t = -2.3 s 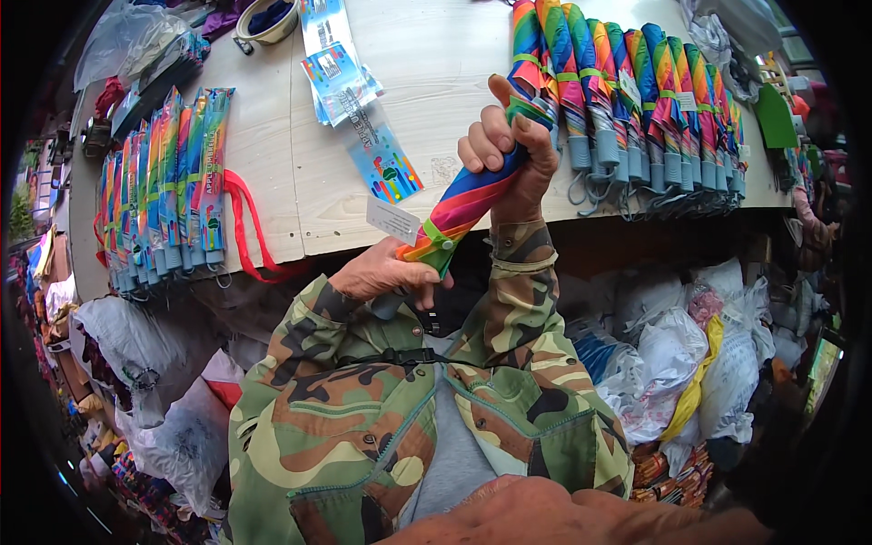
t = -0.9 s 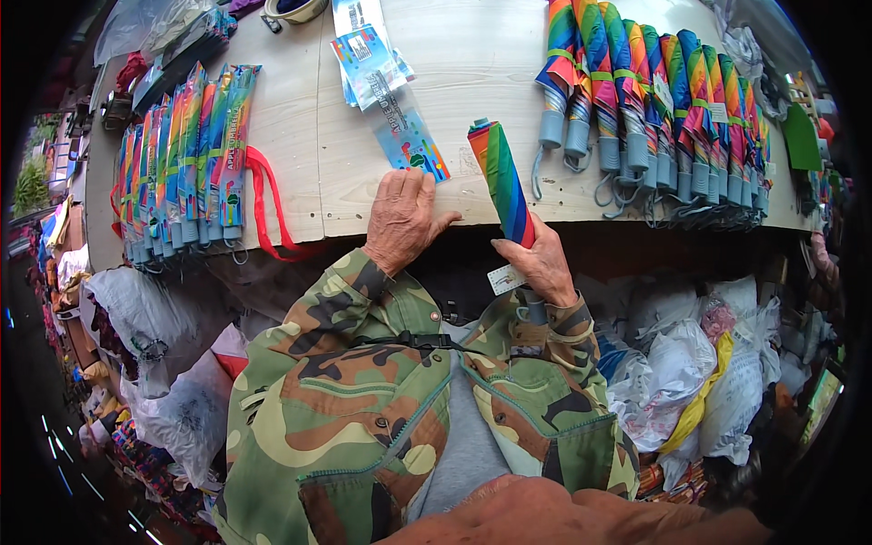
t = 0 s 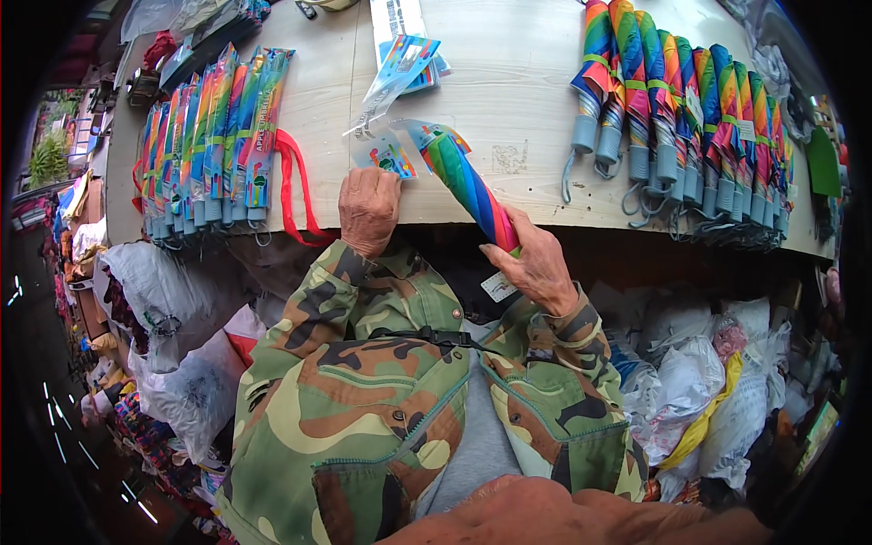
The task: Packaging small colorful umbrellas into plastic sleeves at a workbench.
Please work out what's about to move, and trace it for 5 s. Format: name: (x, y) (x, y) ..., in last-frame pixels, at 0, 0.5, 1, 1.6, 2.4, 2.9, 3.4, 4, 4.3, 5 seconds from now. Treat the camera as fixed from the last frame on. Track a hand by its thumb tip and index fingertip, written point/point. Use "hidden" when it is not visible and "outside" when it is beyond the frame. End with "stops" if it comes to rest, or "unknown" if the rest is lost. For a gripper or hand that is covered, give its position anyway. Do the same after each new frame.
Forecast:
rainbow folding umbrella: (496, 225) (498, 186) (470, 213) (477, 226) (458, 229) (446, 234) (440, 222) (445, 209) (432, 215) (410, 211)
printed clear plastic sleeve: (376, 116) (370, 119) (348, 128) (354, 134) (347, 130) (350, 131) (397, 142) (431, 135) (406, 141) (368, 135)
printed clear plastic sleeve: (416, 116) (357, 131) stops
left hand: (397, 184)/(393, 180) (389, 191)/(390, 184) (392, 187)/(393, 184) (389, 177)/(395, 184) (381, 164)/(349, 156) (394, 174)/(423, 158) (427, 175)/(436, 165) (434, 239)/(419, 176) (425, 205)/(439, 174) (375, 157)/(415, 156)
right hand: (487, 249)/(503, 210) (488, 205)/(505, 166) (474, 242)/(478, 193) (500, 239)/(476, 207) (482, 249)/(470, 213) (449, 262)/(446, 226) (450, 218)/(429, 231) (465, 193)/(431, 213) (456, 204)/(421, 218) (423, 242)/(436, 199)

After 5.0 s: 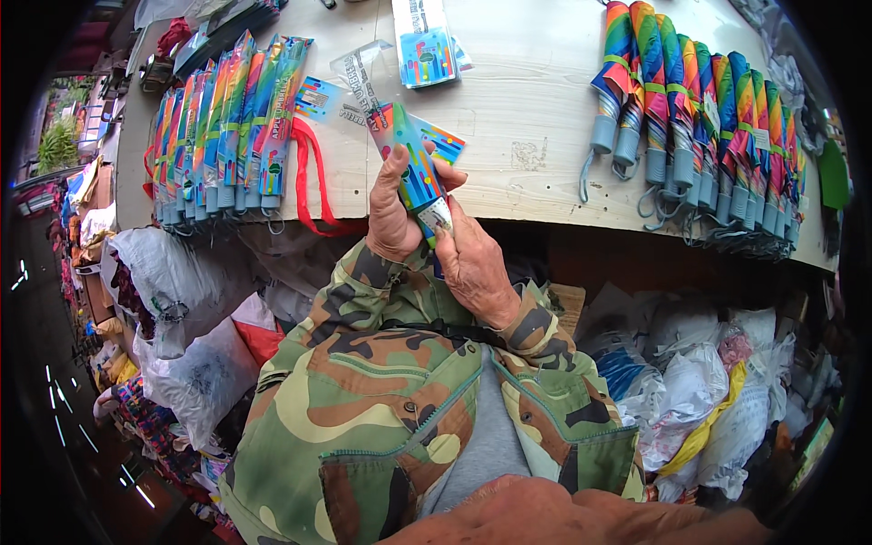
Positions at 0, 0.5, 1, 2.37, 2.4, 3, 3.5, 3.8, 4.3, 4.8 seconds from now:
rainbow folding umbrella: (426, 204) (397, 160) (370, 134) (366, 147) (366, 147) (380, 142) (279, 127) (155, 159) (143, 161) (160, 137)
printed clear plastic sleeve: (388, 125) (351, 102) (340, 97) (335, 115) (335, 115) (359, 119) (271, 111) (153, 150) (142, 152) (160, 129)
rainbow folding umbrella: hidden hidden hidden hidden hidden hidden hidden hidden (661, 102) (680, 102)
left hand: (393, 148)/(433, 149) (395, 128)/(409, 124) (386, 125)/(405, 125) (360, 131)/(396, 130) (364, 133)/(397, 132) (407, 150)/(430, 148) (311, 169)/(319, 175) (178, 183)/(169, 194) (170, 183)/(159, 187) (167, 159)/(144, 162)
right hand: (438, 235)/(453, 193) (444, 250)/(476, 196) (418, 228)/(445, 184) (418, 231)/(432, 201) (417, 231)/(431, 200) (416, 225)/(456, 184) (423, 223)/(453, 175) (534, 180)/(556, 164) (639, 170)/(657, 166) (657, 143)/(679, 131)

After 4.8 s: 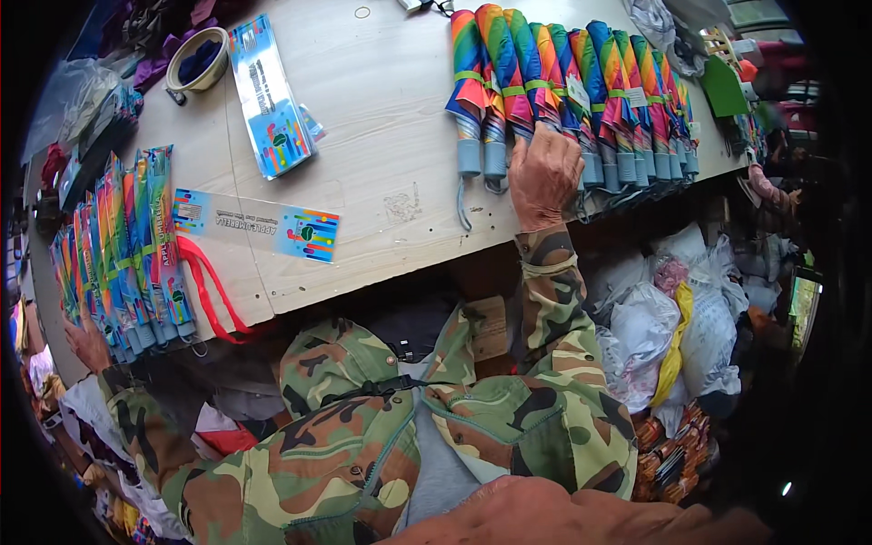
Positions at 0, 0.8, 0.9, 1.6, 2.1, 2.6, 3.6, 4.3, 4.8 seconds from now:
rainbow folding umbrella: (537, 93) (447, 144) (383, 172) (414, 259) (429, 254) (373, 276) (414, 270) (413, 291) (400, 299)
printed clear plastic sleeve: (253, 223) (253, 223) (253, 223) (253, 223) (253, 223) (253, 223) (273, 205) stops
left hand: (81, 305)/(63, 314) (386, 237)/(386, 203) (405, 230)/(413, 220) (412, 313)/(408, 290) (406, 316)/(380, 291) (369, 218)/(365, 197) (339, 295)/(328, 273) (321, 298)/(320, 279) (326, 273)/(323, 270)
right hand: (522, 141)/(541, 122) (459, 233)/(460, 198) (413, 265)/(412, 235) (465, 149)/(432, 113) (413, 189)/(411, 180) (348, 275)/(347, 262) (393, 283)/(396, 257) (420, 308)/(406, 258) (411, 311)/(390, 265)

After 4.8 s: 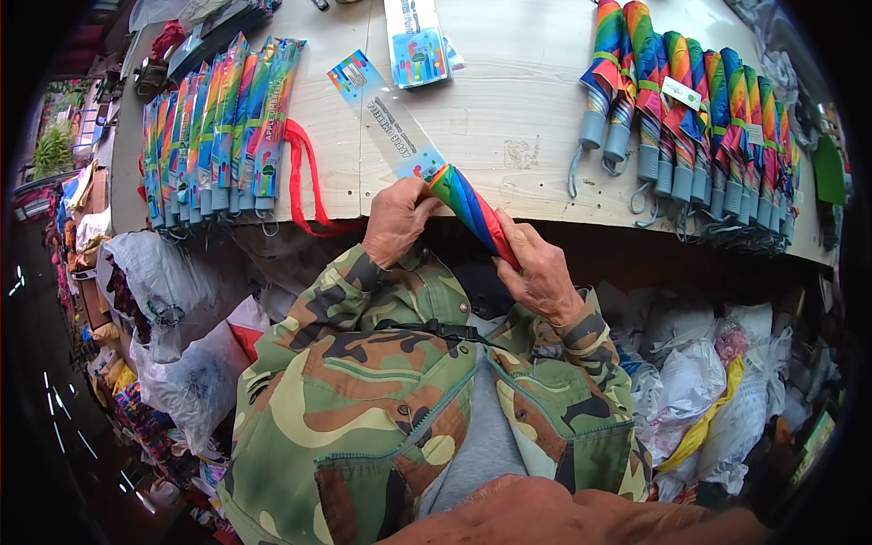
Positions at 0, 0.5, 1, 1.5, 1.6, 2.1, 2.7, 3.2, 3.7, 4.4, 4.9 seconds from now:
rainbow folding umbrella: (499, 243) (493, 242) (508, 238) (494, 243) (490, 241) (473, 239) (473, 228) (463, 215) (441, 214) (394, 239) (385, 239)
printed clear plastic sleeve: (390, 125) (388, 129) (385, 130) (384, 124) (384, 118) (390, 115) (405, 120) (429, 116) (398, 129) (336, 155) (335, 170)
left hand: (431, 198)/(428, 194) (424, 189)/(432, 193) (426, 191)/(431, 194) (436, 189)/(422, 183) (430, 180)/(405, 169) (415, 166)/(446, 159) (415, 165)/(443, 130) (451, 167)/(462, 150) (427, 199)/(425, 156) (385, 209)/(364, 176) (373, 195)/(357, 191)
right hand: (502, 262)/(500, 207) (512, 261)/(497, 222) (520, 254)/(497, 221) (508, 261)/(491, 228) (505, 260)/(488, 228) (483, 259)/(477, 219) (481, 247)/(464, 222) (472, 218)/(456, 209) (450, 198)/(436, 196) (404, 214)/(387, 209) (392, 248)/(389, 210)

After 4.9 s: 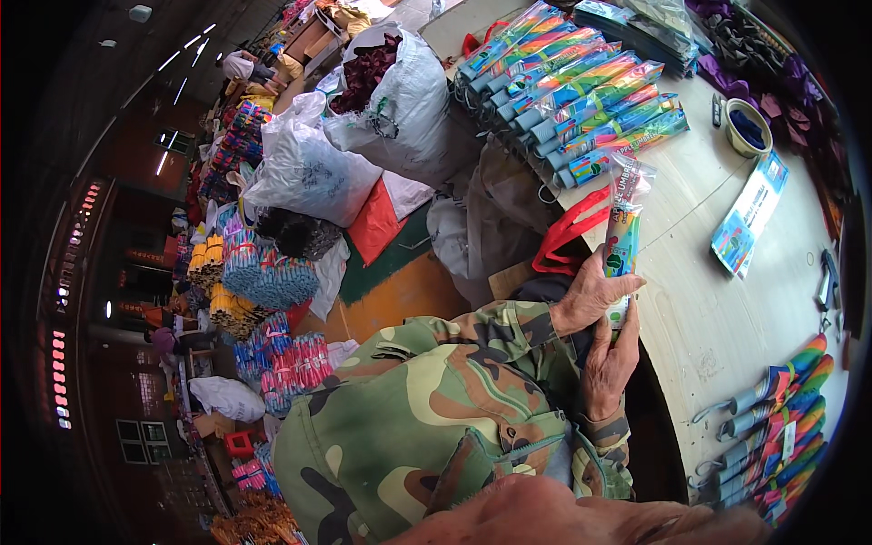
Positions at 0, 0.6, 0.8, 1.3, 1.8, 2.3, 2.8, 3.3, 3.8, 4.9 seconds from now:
rainbow folding umbrella: (610, 307) (611, 279) (621, 280) (626, 264) (642, 206) (492, 35) hidden hidden hidden hidden
printed clear plastic sleeve: (624, 225) (629, 206) (638, 206) (624, 183) (652, 182) (498, 30) hidden hidden hidden hidden
rainbow folding umbrella: hidden hidden hidden hidden hidden hidden (789, 470) hidden (789, 452) (688, 348)
left hand: (643, 280)/(632, 261) (609, 218)/(637, 254) (626, 232)/(643, 262) (640, 209)/(643, 223) (640, 253)/(640, 262) (501, 65)/(477, 56) (487, 57)/(468, 38) (554, 86)/(538, 61) (682, 293)/(684, 269) (643, 378)/(649, 374)
right hand: (608, 317)/(631, 295) (603, 294)/(629, 276) (617, 288)/(630, 284) (600, 344)/(649, 325) (597, 316)/(669, 289) (666, 363)/(689, 358) (762, 467)/(768, 478) unknown

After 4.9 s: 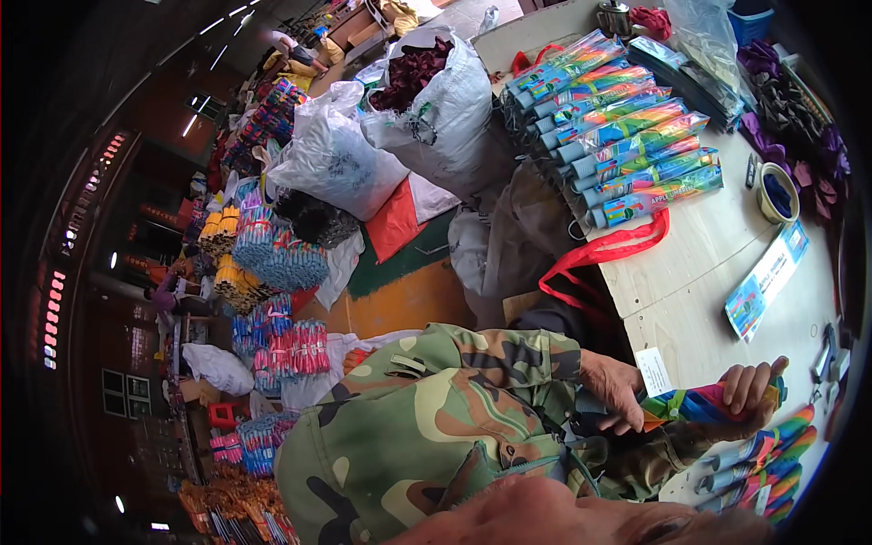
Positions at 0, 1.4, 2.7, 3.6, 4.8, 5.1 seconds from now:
rainbow folding umbrella: (685, 405) (659, 372) (669, 457) (681, 452) (692, 439) (688, 435)
printed clear plastic sleeve: (770, 279) (770, 279) (770, 279) (775, 280) (745, 307) (692, 282)
left hand: (638, 427)/(644, 422) (698, 356)/(678, 352) (782, 205)/(786, 198) (722, 325)/(724, 321) (668, 392)/(664, 384) (659, 353)/(656, 343)
right hand: (769, 400)/(783, 350) (632, 373)/(644, 367) (645, 443)/(651, 448) (673, 435)/(678, 438) (681, 426)/(683, 429) (679, 420)/(682, 423)

